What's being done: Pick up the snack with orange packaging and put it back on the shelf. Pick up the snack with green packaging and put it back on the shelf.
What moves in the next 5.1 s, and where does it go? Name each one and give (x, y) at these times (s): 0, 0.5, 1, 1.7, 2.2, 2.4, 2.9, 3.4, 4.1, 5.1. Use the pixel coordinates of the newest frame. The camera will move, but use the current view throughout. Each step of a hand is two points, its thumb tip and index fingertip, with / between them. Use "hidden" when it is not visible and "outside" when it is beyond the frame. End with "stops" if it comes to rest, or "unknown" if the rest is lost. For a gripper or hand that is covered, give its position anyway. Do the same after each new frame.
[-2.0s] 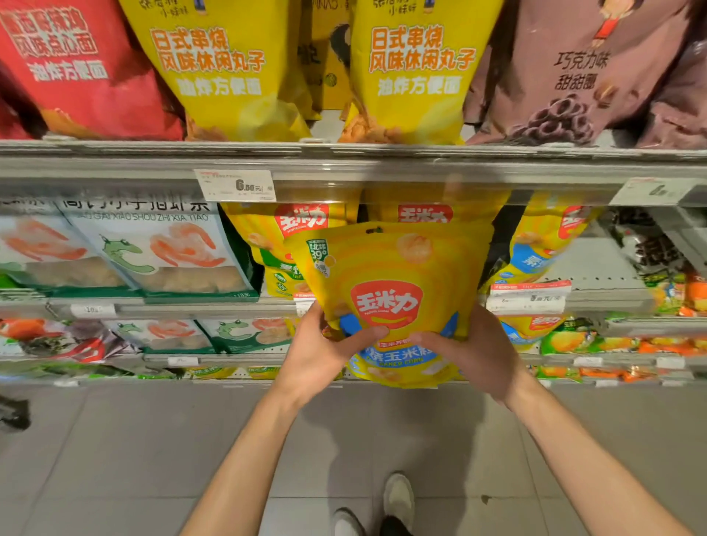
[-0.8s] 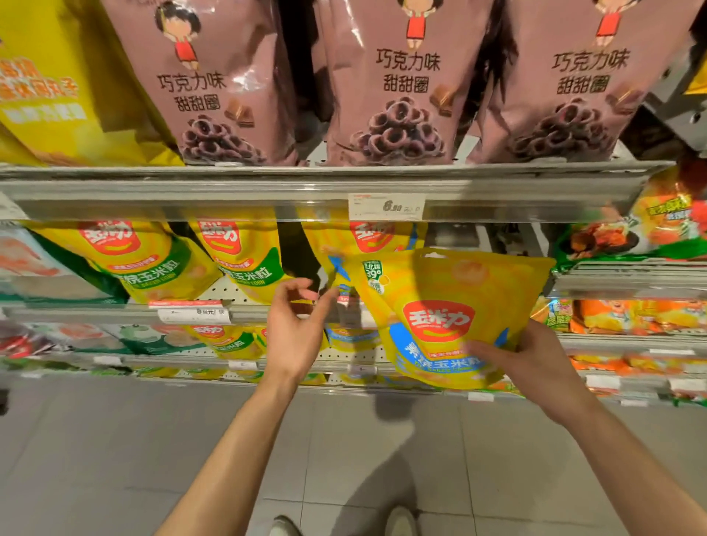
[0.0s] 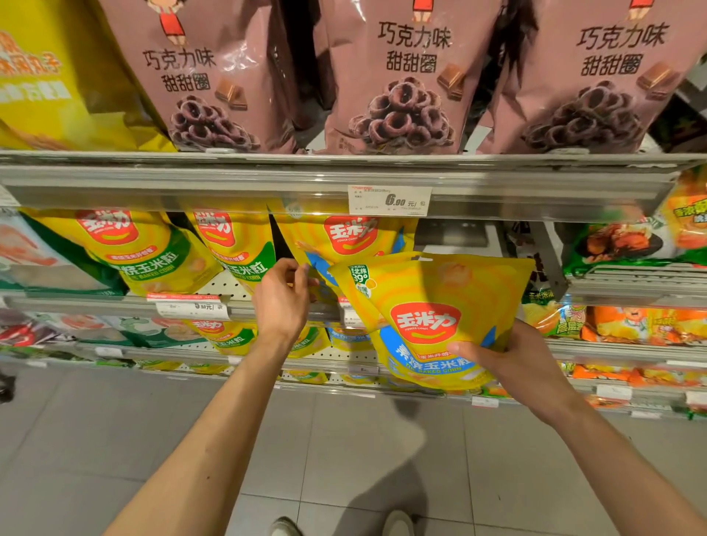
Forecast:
yellow corn snack pouch with blue band: (433, 322) (447, 303) (471, 268) (490, 263) (490, 257) (486, 252) (475, 252) stops
left hand: (302, 261)/(306, 276) (355, 313)/(358, 294) (452, 273)/(439, 262) (473, 255)/(462, 262) (476, 232)/(452, 277) (475, 222)/(458, 268) (462, 235)/(446, 247) (430, 254)/(418, 240) (430, 316)/(435, 307) unknown
right hand: (452, 346)/(457, 320) (468, 332)/(475, 310) (497, 302)/(512, 276) (526, 267)/(550, 246) (541, 241)/(527, 248) (535, 227)/(530, 248) (512, 237)/(532, 227) (532, 253)/(547, 231) (639, 370)/(626, 366) outside

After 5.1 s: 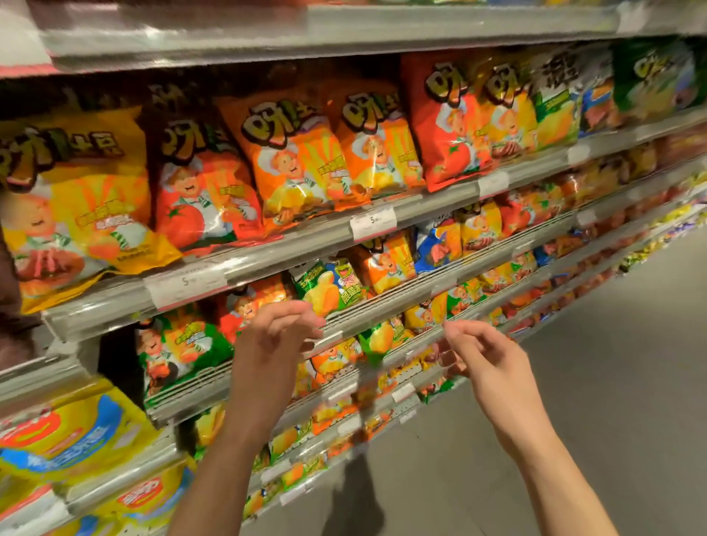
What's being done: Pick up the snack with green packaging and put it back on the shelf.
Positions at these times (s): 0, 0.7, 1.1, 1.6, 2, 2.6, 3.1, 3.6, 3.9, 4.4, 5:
left hand: (316, 318)/(318, 313) (462, 156)/(447, 162) (461, 133)/(456, 130) outside outside outside outside outside outside outside outside
right hand: (449, 331)/(442, 332) (530, 192)/(524, 197) (540, 137)/(530, 141) (573, 10)/(562, 15) outside outside outside outside outside outside/(700, 5) outside

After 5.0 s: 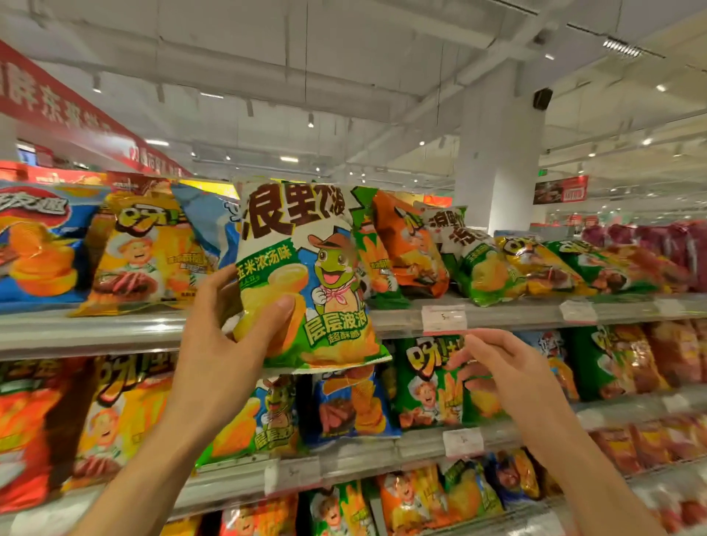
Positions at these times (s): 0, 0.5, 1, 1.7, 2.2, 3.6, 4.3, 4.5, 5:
green and white chip bag with frog: (306, 276) (340, 231) (370, 229) (360, 231) (394, 232) (432, 259) (424, 256) (424, 256) hidden
orange potato stick bag: (409, 243) (409, 243) (410, 244) (409, 238) (478, 237) (509, 265) (441, 365) (377, 412) outside
left hand: (286, 301)/(246, 261) (335, 241)/(291, 207) (380, 237)/(340, 207) (373, 239)/(332, 208) (410, 232)/(374, 212) (444, 256)/(425, 239) (356, 406)/(345, 393) (214, 499)/(206, 486) outside
right hand: (469, 340)/(461, 338) (471, 272)/(468, 273) (434, 236)/(433, 251) (431, 225)/(427, 229) (500, 217)/(500, 216) (539, 253)/(535, 251) (474, 361)/(463, 350) (413, 416)/(407, 397) outside/(136, 512)

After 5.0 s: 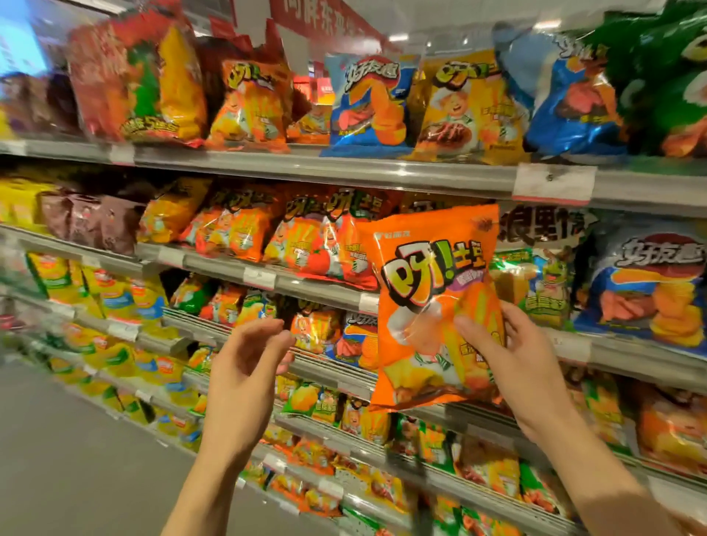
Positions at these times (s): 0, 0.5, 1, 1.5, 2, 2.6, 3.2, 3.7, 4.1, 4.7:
orange potato stick bag: (436, 306) (331, 269) (304, 230) (298, 117) (307, 106) (318, 115) stops
blue steak chip bag: (370, 106) (370, 106) (370, 106) (370, 106) (370, 106) (370, 106) (370, 106) (369, 114) (368, 90) (355, 84)
left hand: (288, 335)/(286, 325) (237, 274)/(236, 267) (201, 225)/(205, 220) (211, 111)/(227, 108) (231, 120)/(230, 94) (238, 124)/(237, 96) (268, 109)/(275, 99) (292, 117)/(296, 100) (287, 117)/(296, 101) (279, 126)/(282, 106)
right hand: (460, 320)/(467, 301) (334, 272)/(349, 255) (280, 234)/(302, 219) (263, 102)/(292, 94) (288, 77)/(326, 67) (277, 116)/(315, 84) (342, 76)/(361, 76) (358, 105)/(400, 103) (350, 86)/(384, 82) (338, 95)/(369, 80)

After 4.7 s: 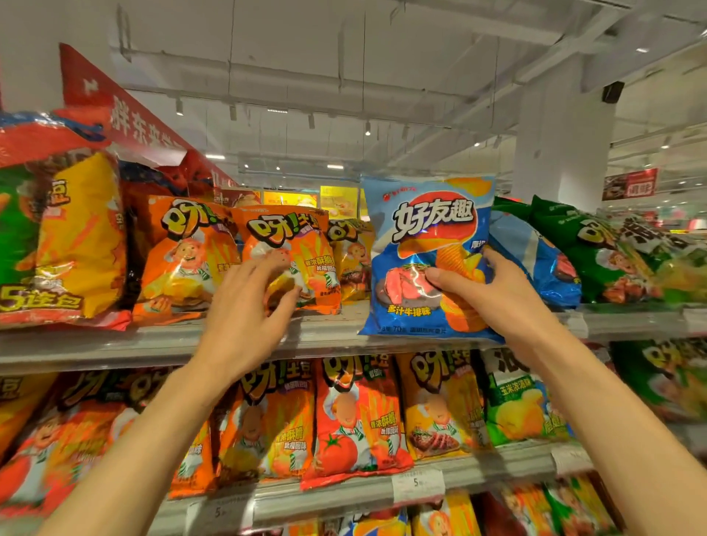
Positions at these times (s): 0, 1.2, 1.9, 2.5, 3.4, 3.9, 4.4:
blue steak chip bag: (431, 256) outside outside outside outside outside outside
left hand: (296, 290)/(290, 264) (689, 489)/(659, 469) outside outside outside outside outside
right hand: (429, 271)/(446, 253) outside outside outside outside outside outside

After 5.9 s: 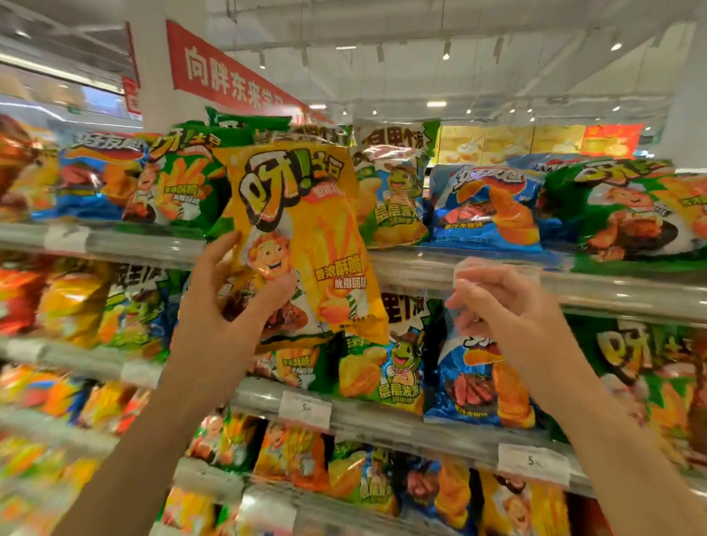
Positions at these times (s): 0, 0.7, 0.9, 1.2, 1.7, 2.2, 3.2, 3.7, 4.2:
yellow potato stick bag: (304, 243) outside outside outside outside outside outside outside outside
left hand: (288, 274)/(242, 223) outside outside outside outside outside outside outside outside
right hand: (461, 283)/(454, 279) (154, 389)/(154, 386) (76, 382)/(81, 381) (4, 359)/(7, 359) outside outside outside/(0, 138) outside outside

